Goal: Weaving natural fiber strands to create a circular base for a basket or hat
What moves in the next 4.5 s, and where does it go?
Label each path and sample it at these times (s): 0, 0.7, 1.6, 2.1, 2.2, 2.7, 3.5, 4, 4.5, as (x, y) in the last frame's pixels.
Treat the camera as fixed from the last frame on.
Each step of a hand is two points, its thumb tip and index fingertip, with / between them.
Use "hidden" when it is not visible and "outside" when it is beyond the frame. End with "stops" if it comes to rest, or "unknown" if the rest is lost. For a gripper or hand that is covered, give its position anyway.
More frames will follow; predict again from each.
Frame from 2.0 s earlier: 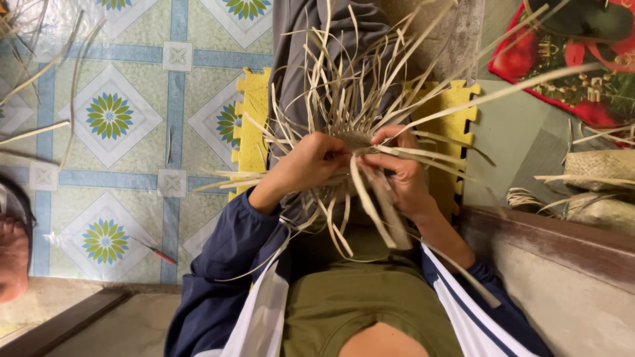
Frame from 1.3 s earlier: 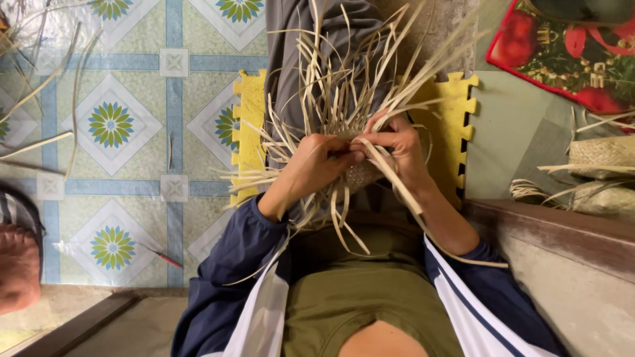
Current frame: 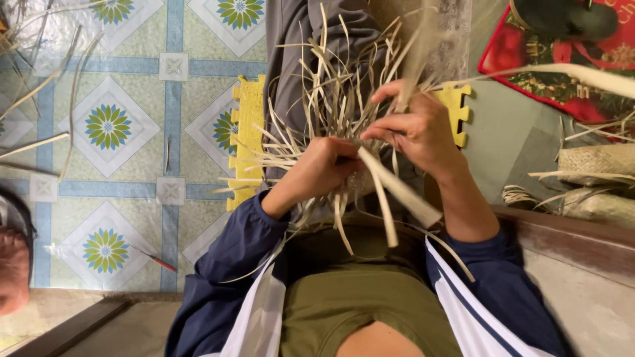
left hand: (362, 168)/(356, 168) (348, 148)/(355, 145) (352, 164)/(341, 169) (354, 162)/(347, 166) (352, 164)/(345, 166) (354, 158)/(350, 161) (361, 162)/(358, 157) stops
right hand: (365, 130)/(372, 127) (416, 25)/(448, 21) (447, 45)/(470, 31) (369, 174)/(365, 166) (364, 159)/(362, 153) (364, 166)/(372, 172) (367, 158)/(371, 150) (363, 161)/(379, 155) (353, 180)/(361, 137)

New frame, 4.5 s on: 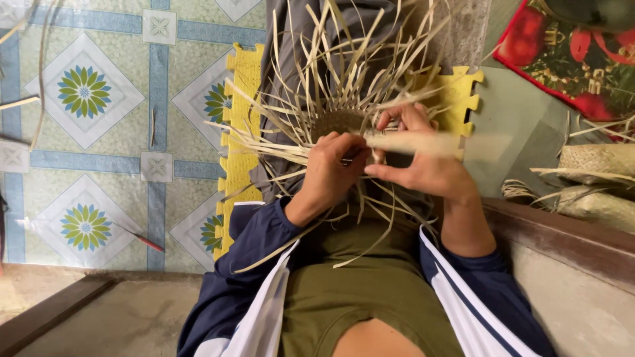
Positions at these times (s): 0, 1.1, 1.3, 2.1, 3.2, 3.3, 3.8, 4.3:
left hand: (366, 155)/(364, 149) (360, 151)/(362, 147) (361, 149)/(363, 146) (358, 147)/(348, 157) (350, 147)/(351, 113) (352, 148)/(348, 112) (358, 144)/(364, 118) (356, 147)/(359, 138)
right hand: (360, 173)/(371, 128) (367, 152)/(359, 139) (363, 137)/(370, 130) (418, 91)/(430, 85) (354, 139)/(357, 135) (356, 132)/(361, 132) (359, 136)/(365, 137) (361, 141)/(364, 134)

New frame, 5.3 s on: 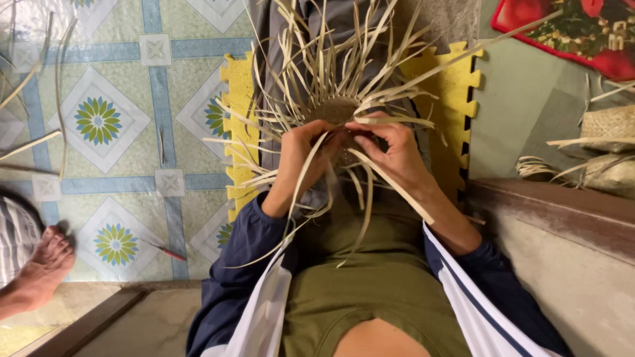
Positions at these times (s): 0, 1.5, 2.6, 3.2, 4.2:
partly woven fiber basket with loose strands: (336, 128) (339, 132) (335, 130) (334, 131) (330, 140)
left hand: (344, 136)/(343, 137) (348, 141)/(335, 123) (342, 145)/(327, 113) (341, 142)/(324, 112) (351, 164)/(331, 139)
right hand: (355, 136)/(347, 126) (366, 152)/(360, 147) (353, 140)/(357, 134) (350, 154)/(348, 145) (357, 165)/(356, 145)

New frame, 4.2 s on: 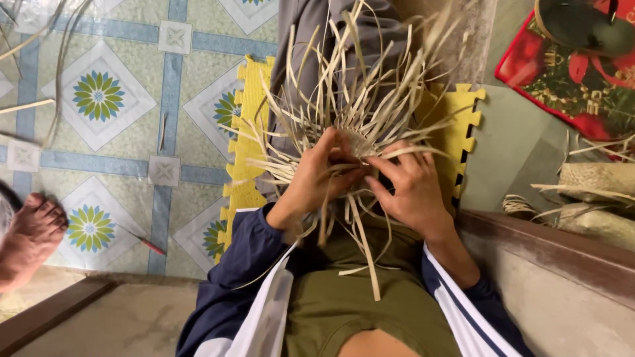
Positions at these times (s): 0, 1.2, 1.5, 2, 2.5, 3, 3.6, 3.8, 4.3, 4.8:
partly woven fiber basket with loose strands: (348, 152) (346, 155) (348, 154) (347, 153) (350, 152) (349, 151) (342, 154) (345, 154) (383, 138) (352, 159)
left hand: (368, 176)/(354, 150) (367, 177)/(360, 175) (365, 169)/(364, 169) (363, 173)/(358, 169) (361, 165)/(354, 156) (359, 162)/(346, 149) (359, 176)/(352, 163) (367, 179)/(362, 150) (407, 131)/(401, 113) (365, 173)/(366, 161)
right hand: (368, 179)/(370, 160) (351, 165)/(348, 158) (387, 136)/(382, 129) (366, 161)/(375, 159) (363, 174)/(365, 176) (363, 179)/(365, 172) (367, 169)/(365, 167) (359, 162)/(367, 162) (412, 147)/(474, 110) (370, 171)/(371, 164)

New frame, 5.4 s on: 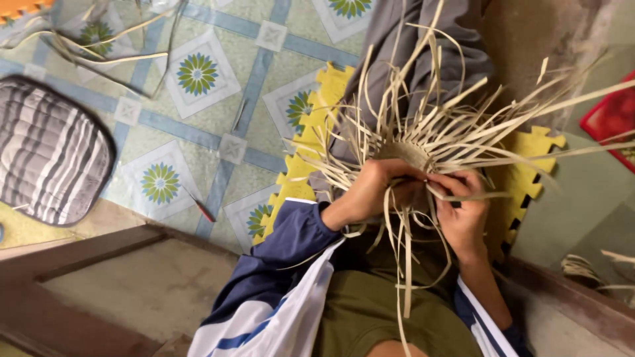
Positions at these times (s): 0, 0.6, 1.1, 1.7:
left hand: (419, 187)/(422, 179) (409, 192)/(417, 175) (413, 178)/(408, 170) (420, 190)/(413, 170)
right hand: (433, 181)/(432, 176) (430, 174)/(434, 166) (420, 192)/(415, 184) (423, 184)/(424, 180)

